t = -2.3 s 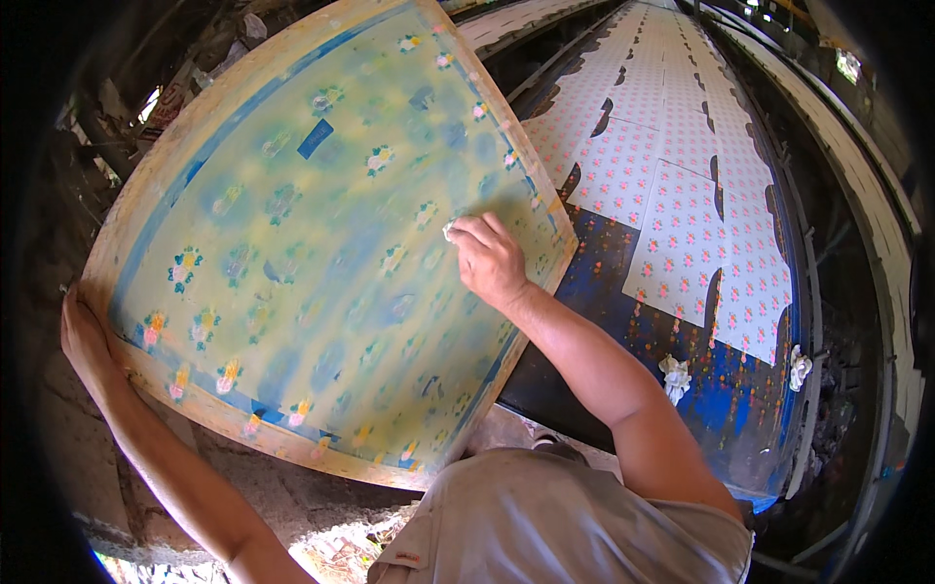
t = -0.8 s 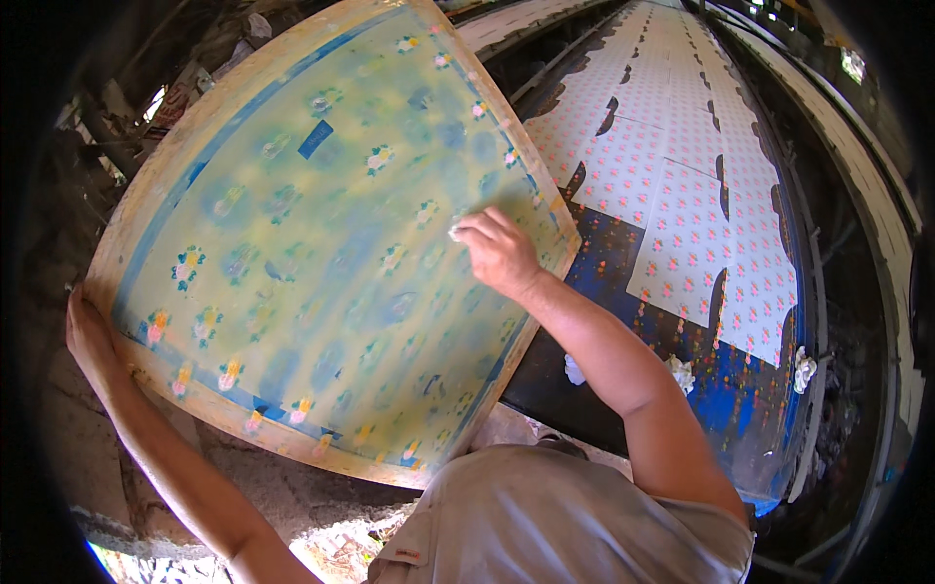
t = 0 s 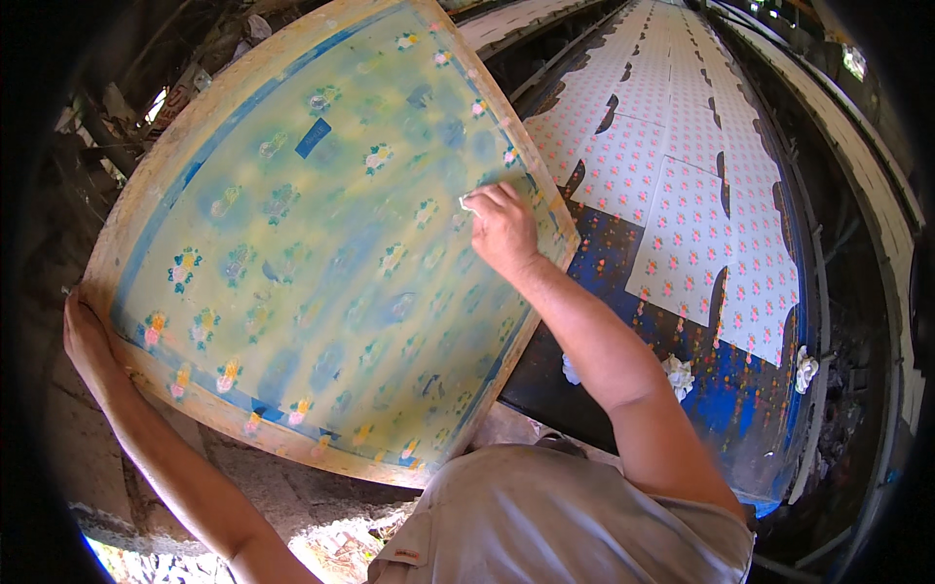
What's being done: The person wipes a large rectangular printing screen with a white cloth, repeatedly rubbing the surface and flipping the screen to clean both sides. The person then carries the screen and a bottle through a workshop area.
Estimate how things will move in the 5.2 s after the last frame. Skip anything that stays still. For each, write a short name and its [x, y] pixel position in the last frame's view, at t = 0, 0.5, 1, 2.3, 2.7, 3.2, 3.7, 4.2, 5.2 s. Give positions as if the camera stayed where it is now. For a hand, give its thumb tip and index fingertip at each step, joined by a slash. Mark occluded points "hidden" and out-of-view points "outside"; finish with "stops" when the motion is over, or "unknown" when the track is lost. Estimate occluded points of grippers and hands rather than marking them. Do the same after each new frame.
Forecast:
green-stained rag: [467, 203] [467, 234] [452, 214] [461, 200] [438, 227] [614, 313] [641, 341] stops
white wiping cloth: [570, 371] [570, 371] [570, 371] [570, 371] [570, 371] [570, 371] [553, 368] [467, 213] [449, 221]
right hand: [476, 215]/[465, 209] [472, 226]/[473, 221] [464, 224]/[462, 212] [476, 217]/[464, 208] [462, 225]/[454, 217] [625, 318]/[616, 307] [562, 369]/[560, 354] [479, 220]/[476, 205] [471, 227]/[463, 220]

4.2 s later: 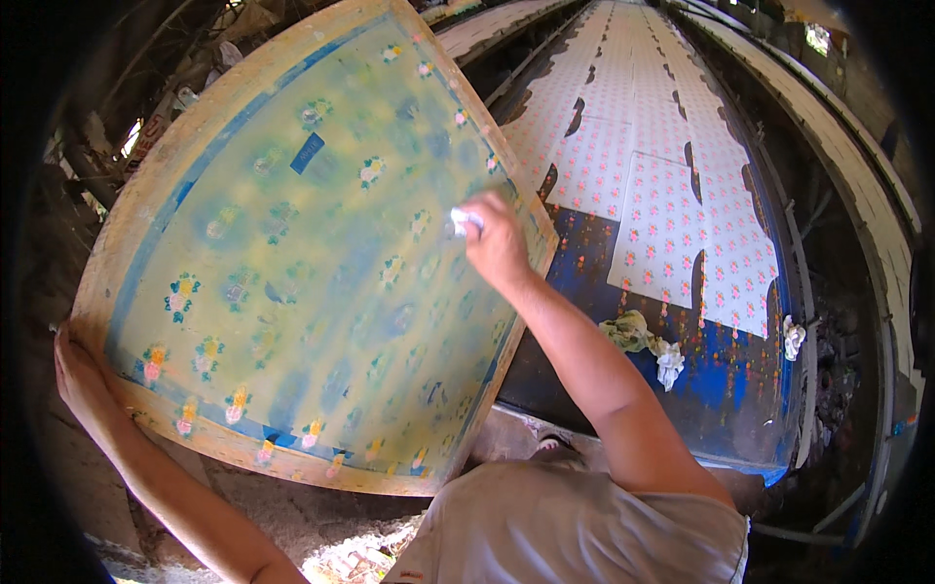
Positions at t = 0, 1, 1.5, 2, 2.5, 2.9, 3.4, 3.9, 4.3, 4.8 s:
white wiping cloth: [463, 220] [443, 238] [437, 236] [462, 213] [438, 249] [429, 251] [460, 206] [453, 211] [453, 208] [428, 247]
left hand: [61, 329]/[62, 318] [56, 350]/[62, 349] [55, 343]/[55, 331] [62, 329]/[71, 311] [61, 328]/[68, 316] [59, 335]/[65, 323] [62, 333]/[69, 331] [63, 335]/[68, 330] [62, 340]/[66, 336] [62, 346]/[66, 334]
right hand: [466, 228]/[462, 214] [459, 235]/[452, 229] [446, 244]/[442, 235] [470, 226]/[464, 201] [450, 256]/[451, 239] [446, 253]/[438, 241] [470, 216]/[469, 198] [457, 225]/[455, 208] [448, 230]/[451, 213] [444, 245]/[436, 230]

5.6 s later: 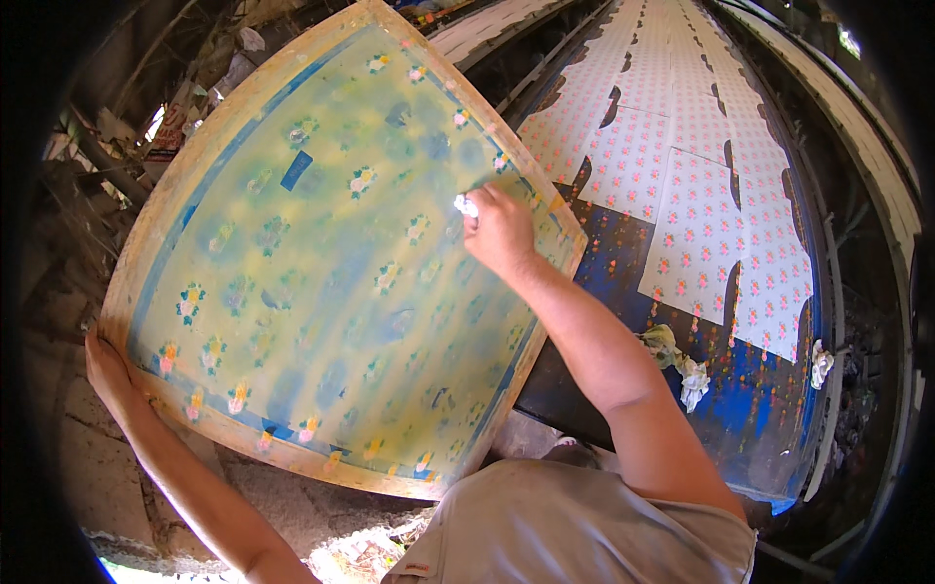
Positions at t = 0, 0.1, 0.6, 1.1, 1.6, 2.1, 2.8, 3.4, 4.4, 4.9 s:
white wiping cloth: [466, 206] [440, 242] [461, 213] [435, 256] [474, 207] [447, 259] [441, 259] [457, 219] [473, 196] [559, 365]
right hand: [466, 223]/[464, 208] [457, 243]/[453, 228] [460, 228]/[460, 213] [453, 257]/[450, 240] [474, 221]/[473, 208] [462, 255]/[457, 239] [458, 258]/[452, 240] [458, 234]/[460, 217] [474, 209]/[479, 199] [559, 373]/[560, 360]

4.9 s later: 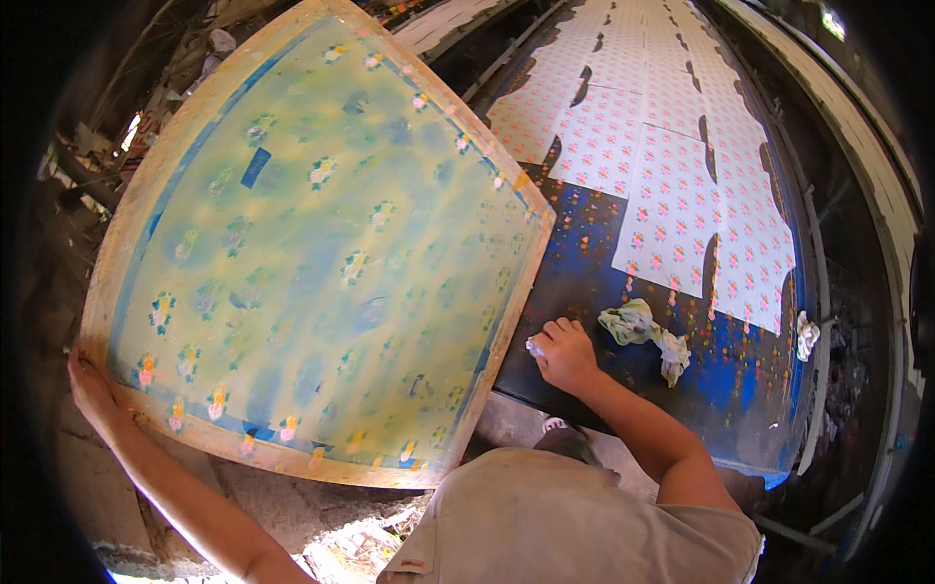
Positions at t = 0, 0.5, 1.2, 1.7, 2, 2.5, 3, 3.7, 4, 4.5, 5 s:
green-stained rag: [628, 323] [604, 320] [404, 224] [417, 190] [406, 195] [392, 218] [416, 245] [391, 229] [397, 223] [411, 206] [395, 233]
right hand: [536, 353]/[536, 340] [611, 329]/[607, 312] [428, 233]/[420, 225] [430, 207]/[428, 203] [419, 213]/[417, 211] [413, 223]/[409, 218] [429, 245]/[427, 244] [415, 234]/[400, 228] [421, 225]/[410, 220] [426, 221]/[415, 214] [422, 233]/[407, 229]

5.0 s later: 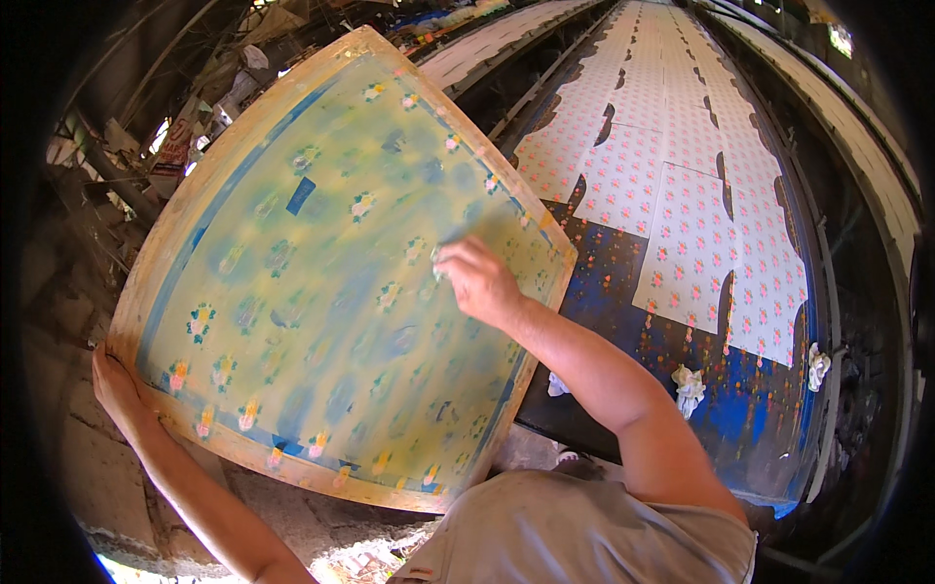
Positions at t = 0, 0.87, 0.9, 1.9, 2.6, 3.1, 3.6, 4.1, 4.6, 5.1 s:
green-stained rag: [438, 263] [621, 350] [620, 349] [638, 340] stops
white wiping cloth: [558, 385] [558, 385] [558, 385] [461, 258] [456, 244] [442, 267] [475, 229] [433, 274] [458, 239] [447, 239]
right hand: [463, 265]/[449, 260] [634, 355]/[622, 341] [627, 356]/[616, 341] [468, 254]/[463, 248] [462, 253]/[460, 254] [452, 262]/[453, 263] [465, 240]/[461, 239] [442, 269]/[439, 272] [455, 240]/[452, 243] [451, 251]/[448, 255]

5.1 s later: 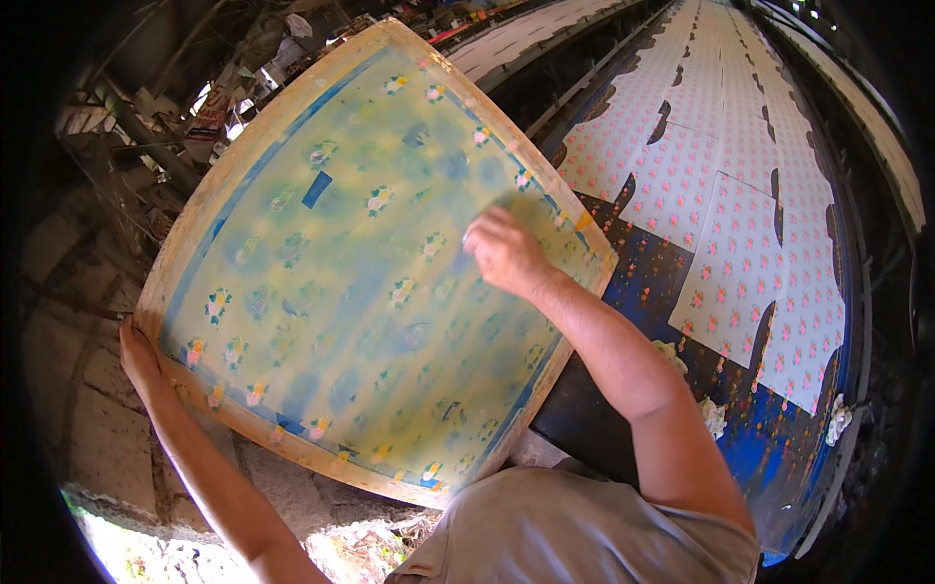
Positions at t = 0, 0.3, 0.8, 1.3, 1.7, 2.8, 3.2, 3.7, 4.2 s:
white wiping cloth: [469, 239] [467, 246] [457, 276] [494, 222] [497, 229] [474, 267] [479, 234] [458, 269] [488, 227]
right hand: [477, 249]/[473, 253] [475, 254]/[470, 255] [465, 263]/[463, 264] [495, 221]/[491, 217] [504, 241]/[501, 225] [477, 262]/[483, 251] [475, 249]/[480, 237] [465, 261]/[470, 247] [482, 238]/[491, 227]

